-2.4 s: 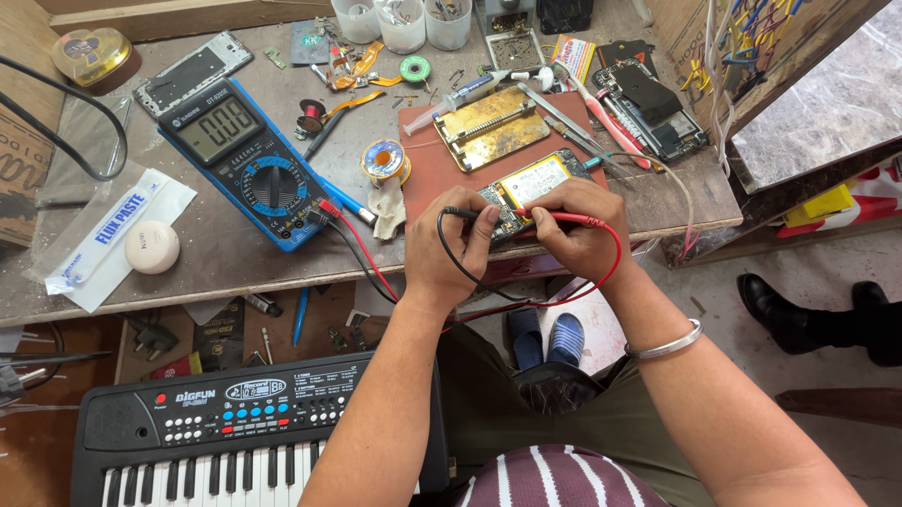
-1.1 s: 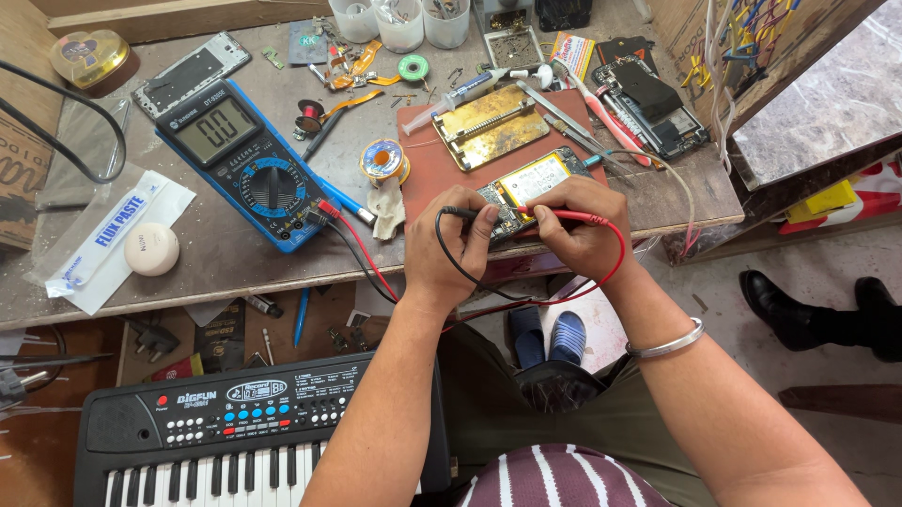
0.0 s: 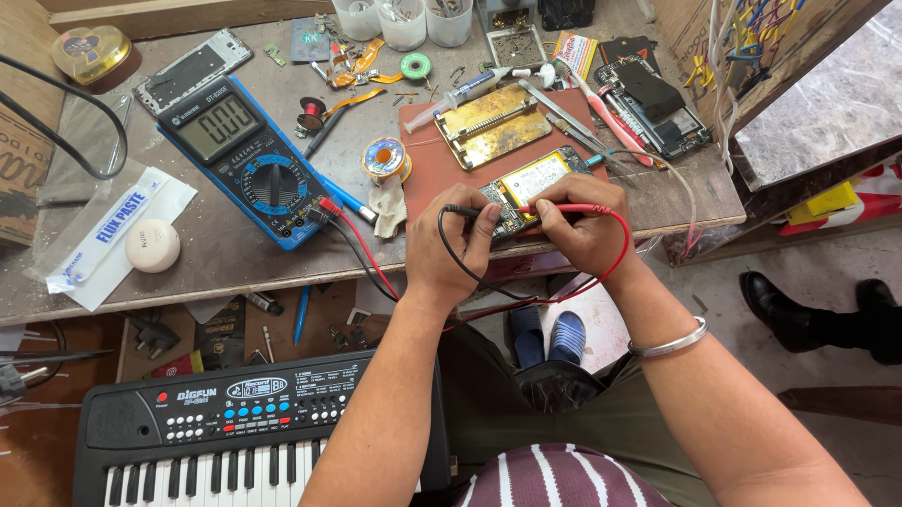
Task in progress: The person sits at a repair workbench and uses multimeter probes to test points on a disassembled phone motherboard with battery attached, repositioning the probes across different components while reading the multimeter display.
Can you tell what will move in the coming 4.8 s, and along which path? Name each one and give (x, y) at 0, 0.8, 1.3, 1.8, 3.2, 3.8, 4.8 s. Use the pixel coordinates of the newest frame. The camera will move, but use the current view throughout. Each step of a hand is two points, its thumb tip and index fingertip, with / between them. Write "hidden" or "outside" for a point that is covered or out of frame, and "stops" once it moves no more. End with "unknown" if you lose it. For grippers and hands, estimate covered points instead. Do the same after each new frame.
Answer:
red multimeter probe: (564, 208) (567, 212) (558, 218) (551, 220) (541, 215) (548, 202) (546, 214)
right hand: (538, 201)/(533, 202) (544, 202)/(537, 203) (523, 213)/(521, 197) (507, 212)/(514, 198) (516, 209)/(518, 193) (512, 200)/(516, 175) (521, 207)/(526, 192)

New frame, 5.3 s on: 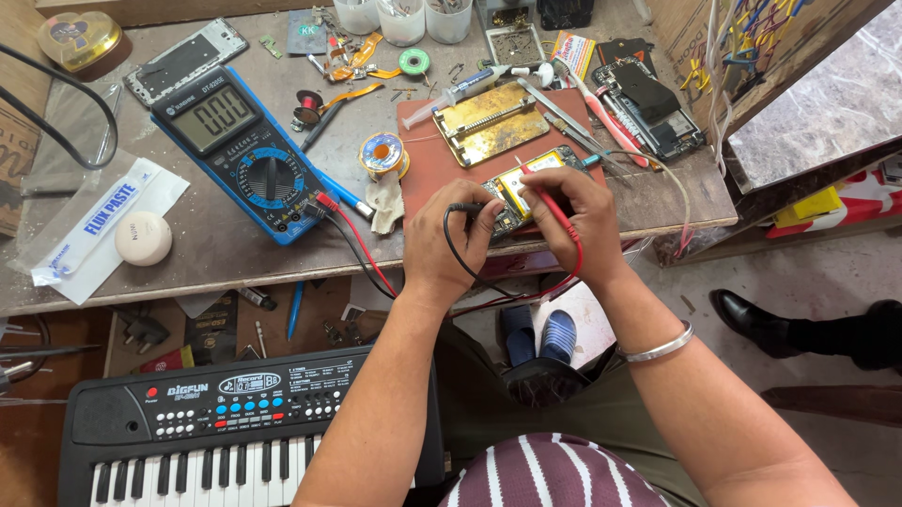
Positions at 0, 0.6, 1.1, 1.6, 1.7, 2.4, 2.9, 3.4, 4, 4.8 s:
red multimeter probe: (554, 208) (567, 205) (564, 204) (564, 203) (564, 203) (564, 203) (564, 203) (563, 196) (559, 187) (563, 187)
right hand: (527, 195)/(528, 182) (547, 198)/(537, 213) (542, 198)/(533, 210) (542, 197)/(534, 211) (542, 198)/(533, 210) (542, 197)/(533, 209) (541, 198)/(534, 210) (541, 191)/(534, 202) (535, 185)/(527, 196) (538, 181)/(530, 192)

